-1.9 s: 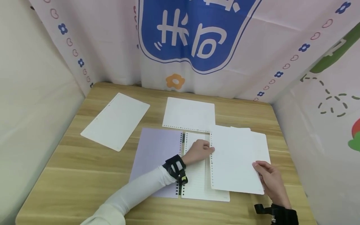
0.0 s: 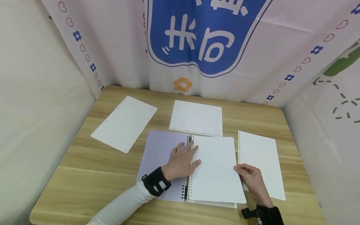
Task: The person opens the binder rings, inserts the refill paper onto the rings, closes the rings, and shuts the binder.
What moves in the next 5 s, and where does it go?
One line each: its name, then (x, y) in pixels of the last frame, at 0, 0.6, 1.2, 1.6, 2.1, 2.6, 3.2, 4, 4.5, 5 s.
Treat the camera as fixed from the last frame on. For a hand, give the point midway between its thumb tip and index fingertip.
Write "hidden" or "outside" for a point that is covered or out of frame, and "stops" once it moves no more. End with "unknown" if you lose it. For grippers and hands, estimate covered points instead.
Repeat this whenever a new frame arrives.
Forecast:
white punched refill sheet: (259, 164) (259, 164) (259, 164) (259, 164) (259, 164) (259, 164) (262, 163) (262, 163) (267, 161) (253, 160)
left hand: (193, 153) (191, 169) (190, 178) (191, 176) (215, 169) (235, 183) (237, 184) (237, 183) (238, 173) (221, 153)
right hand: (228, 166) (227, 168) (232, 167) (243, 164) (270, 168) (271, 173) (277, 172) (278, 173) (278, 171) (266, 171)

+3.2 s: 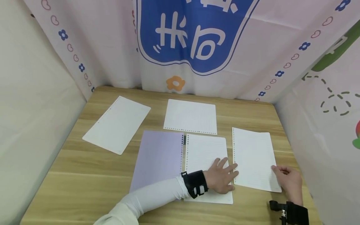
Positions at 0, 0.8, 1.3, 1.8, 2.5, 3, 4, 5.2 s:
white punched refill sheet: (254, 159) (254, 160) (259, 157) (248, 156) (226, 157) (219, 164) (211, 166) (209, 167)
left hand: (232, 180) (232, 179) (233, 170) (215, 151) (198, 150) (192, 155) (186, 147) (185, 156)
right hand: (270, 166) (270, 168) (271, 166) (259, 166) (239, 165) (233, 164) (225, 163) (223, 164)

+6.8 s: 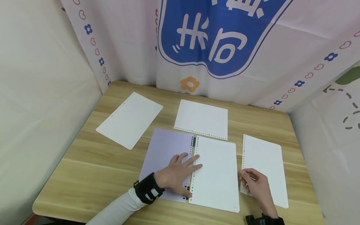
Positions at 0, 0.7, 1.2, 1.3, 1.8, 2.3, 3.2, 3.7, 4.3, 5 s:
white punched refill sheet: (264, 169) (264, 169) (264, 169) (264, 169) (264, 170) (265, 169) (251, 165) (229, 166) (222, 167) (217, 171)
left hand: (193, 180) (216, 174) (237, 191) (237, 192) (237, 192) (236, 192) (222, 160) (204, 156) (194, 152) (196, 153)
right hand: (236, 171) (258, 171) (273, 178) (273, 179) (277, 178) (281, 177) (261, 174) (242, 169) (235, 171) (231, 175)

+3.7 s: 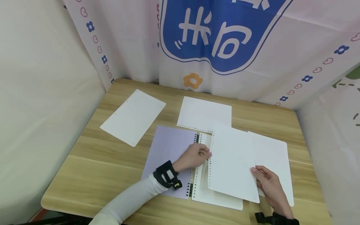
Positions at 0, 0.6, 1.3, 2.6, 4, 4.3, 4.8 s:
white punched refill sheet: (233, 164) (226, 165) (221, 169) (223, 169) stops
left hand: (207, 154) (198, 150) (199, 150) (200, 150) (198, 181) (213, 175) (241, 180)
right hand: (246, 167) (239, 169) (234, 173) (235, 171) (249, 172) (264, 171) (279, 176)

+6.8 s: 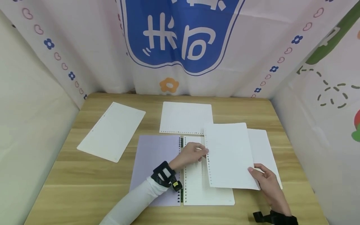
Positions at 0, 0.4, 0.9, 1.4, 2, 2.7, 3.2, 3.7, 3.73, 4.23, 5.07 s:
white punched refill sheet: (231, 156) (220, 161) (214, 167) (209, 166) (207, 168) (206, 169) (201, 171) (197, 173) stops
left hand: (203, 150) (196, 153) (190, 158) (183, 150) (186, 156) (183, 166) (183, 172) (182, 178) (182, 178) (183, 174) (229, 181)
right hand: (243, 166) (236, 170) (229, 168) (223, 168) (222, 169) (222, 169) (223, 170) (223, 171) (223, 171) (240, 165) (266, 168)

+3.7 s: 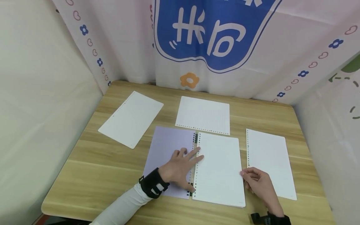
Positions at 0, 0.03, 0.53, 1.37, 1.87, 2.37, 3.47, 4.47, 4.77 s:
white punched refill sheet: (269, 163) (269, 163) (269, 163) (269, 163) (271, 162) (270, 158) (241, 159) (228, 163) (226, 164)
left hand: (195, 172) (195, 173) (197, 169) (242, 183) (240, 188) (241, 166) (213, 151) (200, 149) (200, 151)
right hand: (236, 172) (236, 171) (255, 168) (282, 175) (285, 176) (281, 171) (255, 166) (240, 164) (238, 164)

